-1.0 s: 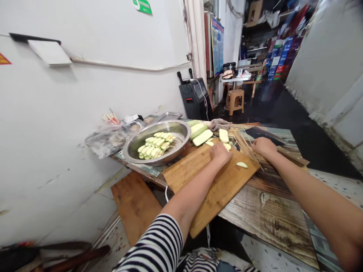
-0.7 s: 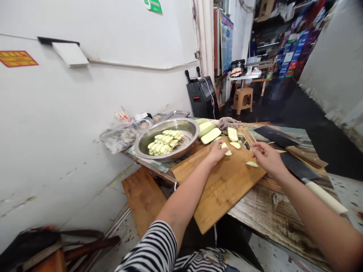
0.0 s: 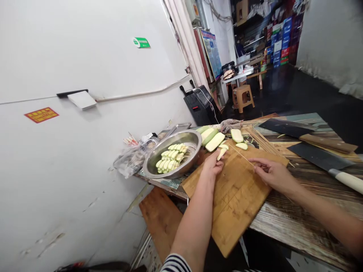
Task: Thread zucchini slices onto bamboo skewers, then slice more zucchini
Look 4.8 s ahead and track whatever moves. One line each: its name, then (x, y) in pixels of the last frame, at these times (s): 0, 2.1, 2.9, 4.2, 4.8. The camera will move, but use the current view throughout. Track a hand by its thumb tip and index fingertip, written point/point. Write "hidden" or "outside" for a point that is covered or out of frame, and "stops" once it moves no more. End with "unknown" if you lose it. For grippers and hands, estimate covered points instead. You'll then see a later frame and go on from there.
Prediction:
bamboo skewer: (245, 159) (260, 190) (263, 186) (261, 192) (259, 188)
half-moon zucchini slice: (222, 153) (225, 152) (228, 152) (230, 153) (234, 156)
left hand: (220, 150)/(223, 149) (222, 150)/(224, 148) (224, 150)/(226, 148) (228, 147)/(230, 149) (232, 149)/(235, 151)
right hand: (253, 167)/(248, 162) (243, 173)/(238, 175) (239, 169)/(237, 173) (238, 171)/(237, 174) (237, 166)/(239, 170)

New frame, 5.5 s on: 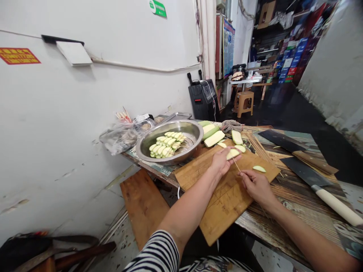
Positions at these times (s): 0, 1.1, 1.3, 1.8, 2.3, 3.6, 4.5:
bamboo skewer: (240, 172) (271, 165) (273, 163) (269, 166) (265, 165) (243, 171) (243, 171)
half-moon zucchini slice: (233, 154) (272, 154) (274, 155) (270, 155) (263, 154) (239, 167) (240, 167)
half-moon zucchini slice: (240, 148) (240, 148) hidden hidden hidden (222, 144) (222, 144)
left hand: (232, 149)/(236, 149) (246, 152)/(238, 145) (244, 152)/(238, 145) (247, 153)/(246, 146) unknown
right hand: (240, 172)/(237, 176) (270, 159)/(267, 161) (271, 159)/(268, 161) (268, 160)/(265, 161) (262, 161)/(259, 163) (242, 172)/(241, 176) (242, 172)/(241, 175)

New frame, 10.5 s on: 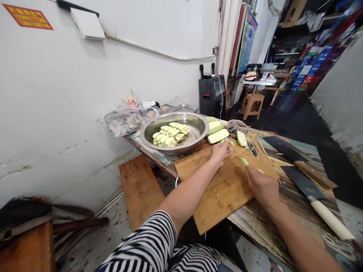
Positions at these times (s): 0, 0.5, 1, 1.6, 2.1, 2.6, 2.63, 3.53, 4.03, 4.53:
bamboo skewer: (247, 167) (245, 168) (243, 172) (240, 176) (242, 176) (241, 176) (241, 176) (241, 173) (246, 167) (286, 166)
half-moon zucchini slice: (244, 162) (241, 163) (240, 165) (237, 168) (236, 168) (236, 168) (236, 168) (238, 165) (243, 160) (289, 157)
half-moon zucchini slice: (230, 144) (227, 146) (224, 143) (223, 143) (226, 144) (228, 146) (228, 146) (232, 150) (241, 151) (293, 149)
left hand: (229, 138)/(230, 143) (224, 145)/(225, 141) (222, 141)/(225, 139) (222, 140)/(224, 139) (224, 140)/(226, 140) (226, 142)/(228, 143) (226, 142)/(228, 143) (231, 146)/(233, 147) (234, 145)/(240, 148) (224, 138)/(227, 133)
right hand: (246, 171)/(246, 173) (249, 173)/(246, 175) (242, 173)/(239, 173) (238, 174)/(236, 176) (238, 174)/(236, 176) (237, 174)/(235, 175) (237, 173)/(235, 175) (239, 171)/(236, 171) (244, 167)/(241, 166) (287, 160)/(279, 160)

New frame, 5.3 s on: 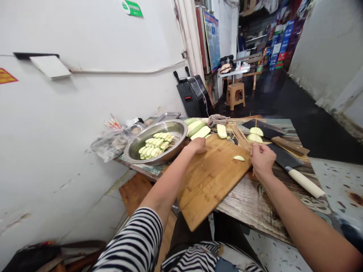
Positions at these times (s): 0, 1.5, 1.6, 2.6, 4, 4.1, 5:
bamboo skewer: (255, 147) (220, 162) stops
half-moon zucchini slice: (255, 138) (218, 159) stops
half-moon zucchini slice: (256, 131) (212, 152) stops
left hand: (206, 150)/(206, 145) (198, 139)/(199, 138) stops
right hand: (254, 145)/(249, 147) (221, 165)/(220, 164) stops

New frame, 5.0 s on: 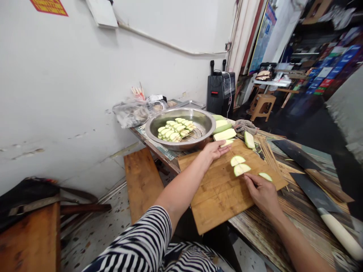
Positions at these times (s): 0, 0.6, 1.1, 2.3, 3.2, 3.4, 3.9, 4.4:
half-moon zucchini slice: (227, 143) (228, 143) (230, 145) (233, 146) (229, 146) (230, 146) (232, 147) (232, 148)
left hand: (225, 142)/(226, 140) (226, 143)/(227, 141) (228, 144)/(230, 142) (231, 143)/(233, 143) (229, 143)/(230, 143) (229, 144)/(231, 143) stops

